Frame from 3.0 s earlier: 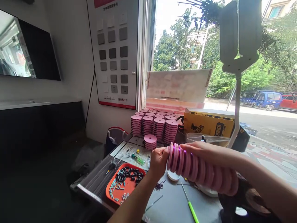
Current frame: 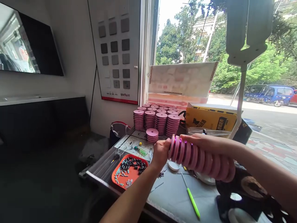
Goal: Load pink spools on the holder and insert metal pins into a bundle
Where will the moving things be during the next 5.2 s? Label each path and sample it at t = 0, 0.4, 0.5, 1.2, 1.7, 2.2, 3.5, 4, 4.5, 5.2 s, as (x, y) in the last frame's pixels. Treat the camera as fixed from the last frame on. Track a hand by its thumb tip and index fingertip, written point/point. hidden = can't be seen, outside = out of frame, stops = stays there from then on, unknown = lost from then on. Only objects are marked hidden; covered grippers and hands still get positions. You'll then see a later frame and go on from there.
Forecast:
row of pink spools: hidden (202, 158) (202, 158) (197, 155) (190, 152) (203, 158) stops

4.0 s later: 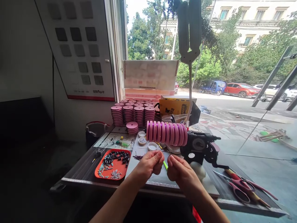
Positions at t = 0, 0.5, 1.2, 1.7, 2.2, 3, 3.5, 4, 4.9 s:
left hand: (164, 153)/(159, 163) (164, 184)/(160, 200) (168, 207)/outside (163, 197)/(167, 185) (177, 207)/outside (167, 203)/(165, 216) (165, 198)/(165, 208) (165, 196)/(165, 206) (166, 196)/(160, 207)
right hand: (171, 156)/(172, 167) (168, 191)/(166, 199) (167, 206)/(158, 198) (164, 212)/outside (165, 218)/outside (187, 222)/(180, 213) (220, 178)/(212, 171) (212, 148)/(213, 145) (161, 122)/(168, 130)

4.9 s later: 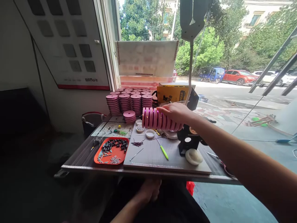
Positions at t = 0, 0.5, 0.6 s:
left hand: (161, 176)/(156, 185) (147, 206)/(140, 207) (169, 201)/(164, 211)

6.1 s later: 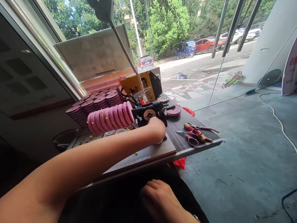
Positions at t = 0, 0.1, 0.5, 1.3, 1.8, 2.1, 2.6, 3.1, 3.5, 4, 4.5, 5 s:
bundle of metal pins: hidden hidden hidden (119, 195) (98, 201) (110, 199) (108, 197) (105, 202) (105, 203) (112, 210) (106, 222) (100, 213)
right hand: (148, 197)/(145, 202) (147, 197)/(145, 203) (149, 184)/(148, 191) (137, 196)/(131, 194) (146, 184)/(149, 187) (159, 139)/(166, 147) (142, 166)/(150, 165) (119, 198)/(118, 206) (116, 200)/(117, 208) (113, 199)/(112, 205) (113, 201)/(111, 206) (112, 204)/(110, 203)

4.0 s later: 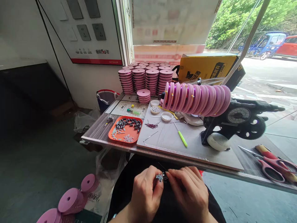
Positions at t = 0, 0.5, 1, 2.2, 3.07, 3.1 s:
bundle of metal pins: (161, 177) (159, 186) (153, 175) (145, 163) stops
left hand: (159, 176)/(162, 181) (160, 176)/(165, 179) (159, 173)/(165, 176) (152, 167)/(148, 172) (153, 169)/(148, 174) (153, 169)/(148, 175)
right hand: (171, 171)/(169, 176) (170, 173)/(168, 176) (168, 175)/(166, 172) (166, 176)/(163, 182) (167, 174)/(163, 179) (167, 174)/(163, 179)

